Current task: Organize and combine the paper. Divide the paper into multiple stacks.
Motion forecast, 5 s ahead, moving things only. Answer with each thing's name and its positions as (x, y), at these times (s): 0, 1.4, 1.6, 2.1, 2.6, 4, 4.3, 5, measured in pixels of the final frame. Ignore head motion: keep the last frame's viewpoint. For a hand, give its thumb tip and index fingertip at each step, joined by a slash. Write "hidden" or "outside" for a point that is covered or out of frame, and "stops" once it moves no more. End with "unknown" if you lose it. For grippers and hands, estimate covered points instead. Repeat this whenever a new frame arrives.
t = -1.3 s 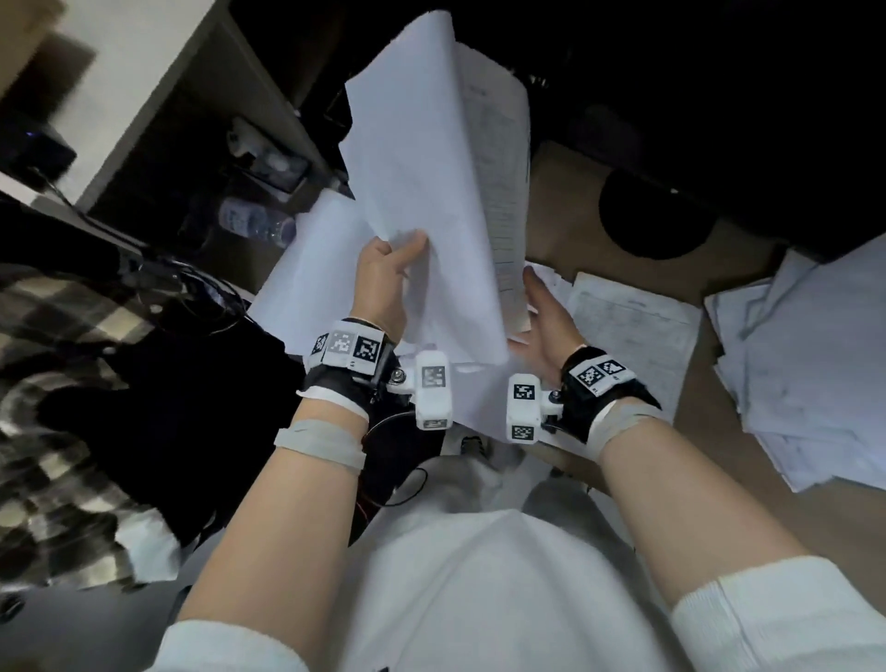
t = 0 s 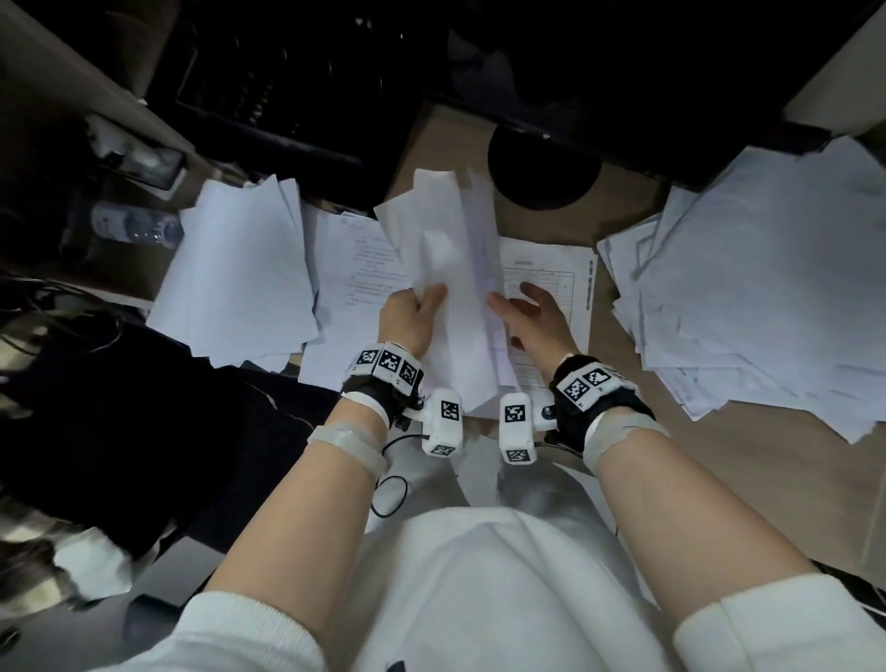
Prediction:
blank white sheet: (440, 284) (305, 299) (290, 283) (233, 278) (233, 265) (294, 281) stops
printed text sheet with logo: (485, 277) (416, 304) (414, 307) (390, 305) (383, 304) (373, 310) stops
bundle of white papers: hidden hidden hidden hidden hidden (793, 282) (814, 275) (779, 300)
left hand: (440, 283)/(430, 317) (281, 340)/(296, 318) (256, 332)/(275, 303) (315, 314)/(285, 279) (307, 322)/(243, 278) (681, 291)/(651, 273) (714, 278)/(648, 256) (682, 298)/(641, 275)
right hand: (491, 294)/(520, 284) (418, 333)/(406, 337) (415, 317)/(440, 303) (405, 313)/(434, 290) (403, 311)/(435, 290) (774, 339)/(801, 339) (821, 343)/(833, 375) (841, 396)/(834, 391)

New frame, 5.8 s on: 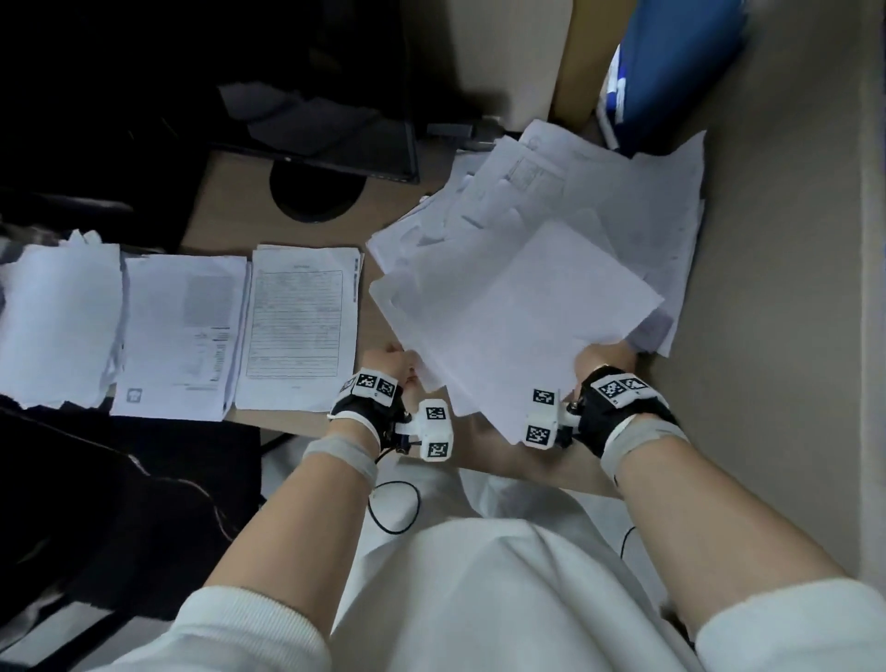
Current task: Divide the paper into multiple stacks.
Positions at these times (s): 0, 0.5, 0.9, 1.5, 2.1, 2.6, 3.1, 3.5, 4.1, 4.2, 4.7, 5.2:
bundle of white papers: (519, 319) (488, 308) (471, 283) (481, 292) (503, 294) (496, 304) (512, 287) (503, 288) (509, 270) (528, 271) (558, 280) (552, 294)
left hand: (414, 367)/(415, 364) (440, 316)/(421, 328) (442, 291)/(408, 280) (460, 312)/(455, 317) (410, 294)/(388, 285) (402, 319)/(402, 318) (441, 366)/(448, 369) (462, 346)/(436, 325) (460, 280)/(443, 275) (468, 280)/(462, 273) (495, 286)/(481, 270) (487, 305)/(473, 279)
right hand: (594, 352)/(590, 364) (558, 301)/(571, 291) (499, 319)/(516, 317) (505, 304)/(538, 299) (538, 312)/(562, 313) (539, 347)/(576, 342) (553, 348)/(575, 340) (544, 338)/(552, 341) (515, 315)/(540, 329) (536, 324)/(550, 340) (555, 318)/(568, 346) (567, 332)/(594, 344)

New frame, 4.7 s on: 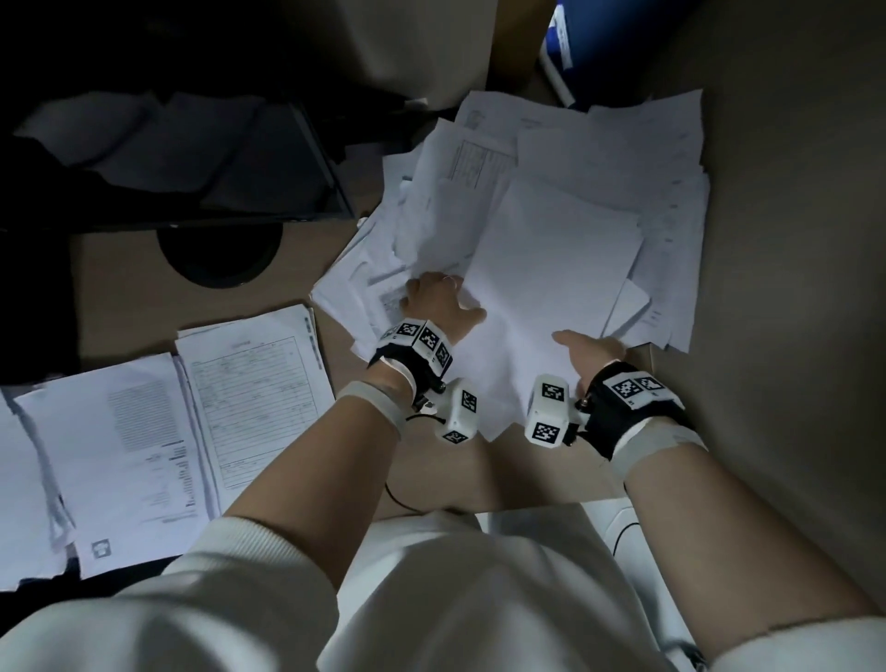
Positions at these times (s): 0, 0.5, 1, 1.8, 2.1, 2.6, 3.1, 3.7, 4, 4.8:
bundle of white papers: (550, 291) (546, 308) (540, 296) (531, 344) (535, 364) (519, 326) (491, 277) (493, 240) (479, 269) (474, 275)
left hand: (479, 313)/(456, 294) (477, 340)/(450, 308) (449, 300)/(436, 279) (468, 351)/(451, 345) (477, 360)/(462, 357) (464, 334)/(450, 341) (440, 314)/(432, 298) (395, 299)/(393, 281) (422, 302)/(393, 279) (455, 302)/(436, 314)
right hand: (555, 332)/(573, 355) (572, 345)/(601, 345) (546, 351)/(553, 362) (599, 349)/(596, 317) (582, 393)/(594, 396) (569, 352)/(575, 350) (560, 322)/(546, 300) (553, 263)/(555, 249) (537, 271)/(567, 228) (536, 240)/(538, 243)

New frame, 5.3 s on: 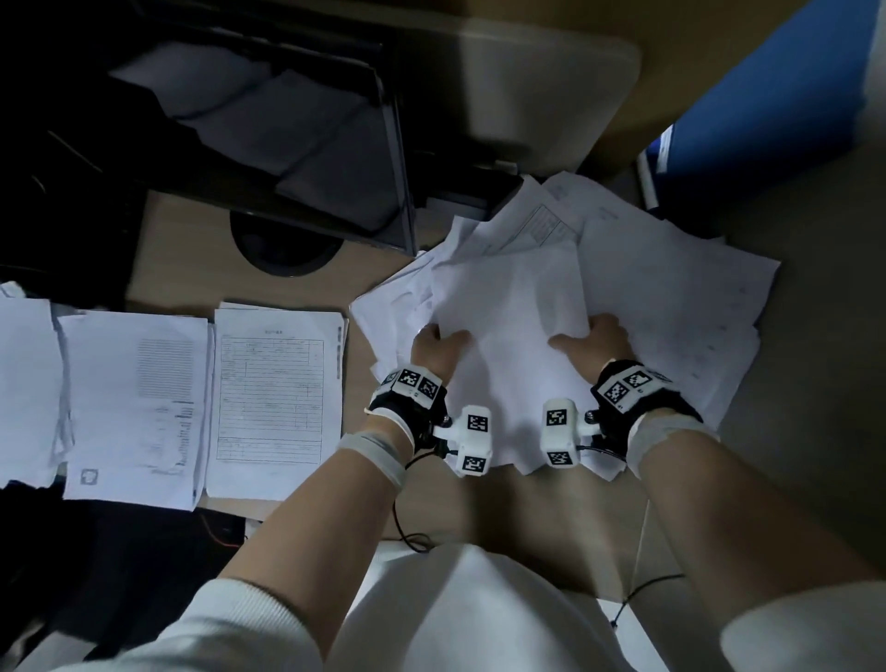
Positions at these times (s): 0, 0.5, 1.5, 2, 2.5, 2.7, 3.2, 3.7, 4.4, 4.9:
bundle of white papers: (512, 346) (503, 378) (541, 397) (527, 396) (619, 393) (616, 397) (494, 408) (550, 363) (528, 371) (507, 382)
loose heap of white papers: (602, 284) (602, 284) (602, 284) (602, 284) (602, 284) (602, 284) (558, 336) (562, 301) stops
left hand: (471, 336)/(464, 336) (466, 357)/(428, 354) (495, 373)/(470, 354) (497, 371)/(462, 345) (592, 386)/(563, 368) (573, 391)/(551, 386) (455, 410)/(435, 401) (485, 373)/(462, 359) (442, 373)/(447, 381) (480, 383)/(464, 377)
right hand: (543, 337)/(579, 332) (554, 384)/(553, 376) (584, 393)/(590, 391) (566, 397)/(577, 386) (656, 431)/(662, 424) (651, 441)/(650, 429) (557, 421)/(554, 425) (569, 395)/(599, 394) (565, 404)/(579, 382) (553, 406)/(552, 389)

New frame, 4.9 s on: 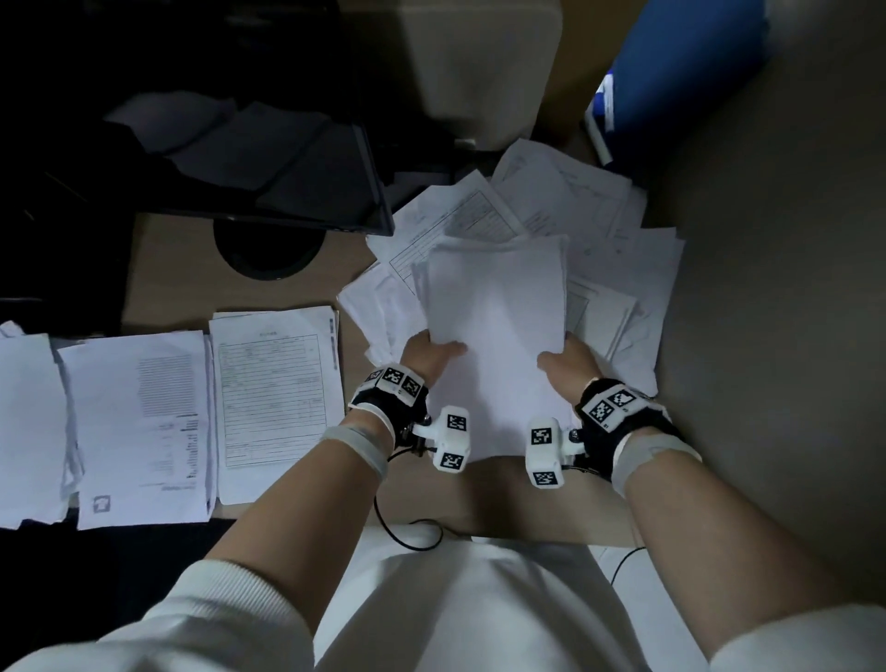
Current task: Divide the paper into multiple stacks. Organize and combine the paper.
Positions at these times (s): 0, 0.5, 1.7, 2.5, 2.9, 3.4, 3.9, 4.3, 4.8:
bundle of white papers: (497, 344) (482, 322) (523, 354) (522, 316) (526, 323) (490, 304) (464, 307) (448, 304) (308, 352)
left hand: (471, 346)/(456, 346) (481, 372)/(477, 384) (477, 361)/(451, 362) (455, 342)/(460, 331) (456, 402)/(458, 398) (412, 334)/(392, 304) (401, 307)/(394, 294) (396, 319)/(396, 309) (275, 435)/(205, 346)
right hand: (545, 359)/(542, 345) (534, 284)/(545, 275) (570, 375)/(589, 354) (586, 350)/(571, 332) (587, 384)/(589, 381) (533, 336)/(558, 310) (503, 323)/(518, 311) (498, 293)/(507, 292) (391, 354)/(391, 369)

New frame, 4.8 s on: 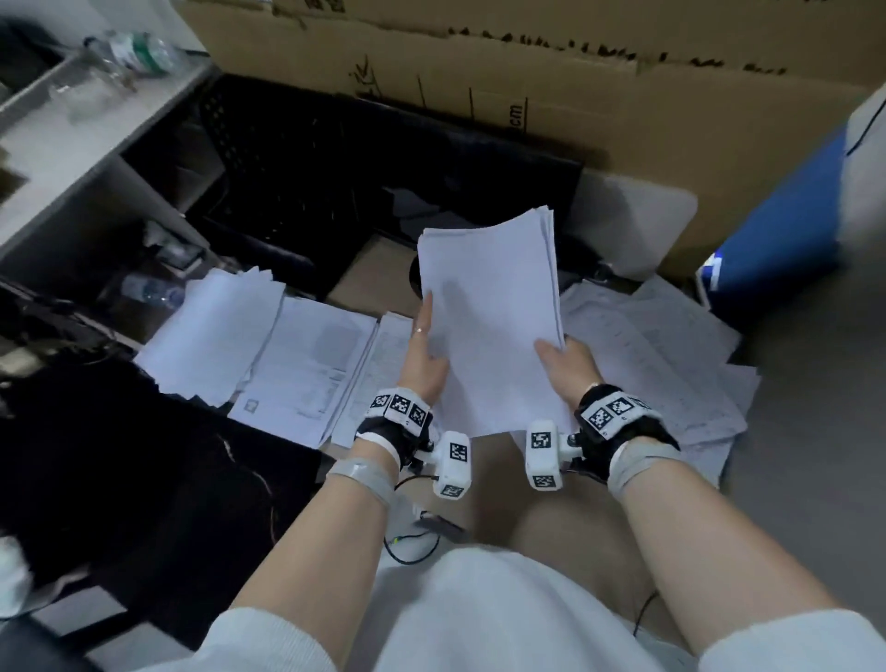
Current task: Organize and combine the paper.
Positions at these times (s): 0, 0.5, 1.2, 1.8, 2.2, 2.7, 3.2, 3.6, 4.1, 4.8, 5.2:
bundle of white papers: (491, 321) (382, 318) (294, 301) (294, 324) (289, 309) (270, 303) (272, 333) (292, 337) (312, 338) (283, 304) (275, 301)
printed table sheet: hidden hidden hidden hidden hidden (312, 296) (314, 339) (395, 374) (398, 367) (353, 338) (353, 338)
left hand: (445, 367)/(440, 294) (398, 329)/(410, 343) (310, 326)/(321, 331) (316, 328)/(327, 347) (296, 312)/(318, 340) (270, 332)/(273, 331) (271, 356)/(270, 361) (292, 357)/(294, 362) (316, 358)/(314, 368) (280, 311)/(300, 336) (271, 319)/(292, 331)
right hand: (538, 345)/(534, 354) (397, 365)/(413, 312) (298, 345)/(319, 316) (315, 378)/(337, 333) (326, 354)/(328, 351) (324, 305)/(346, 309) (343, 362)/(339, 384) (429, 408)/(432, 419) (417, 386)/(450, 378) (270, 352)/(315, 312) (261, 350)/(301, 320)

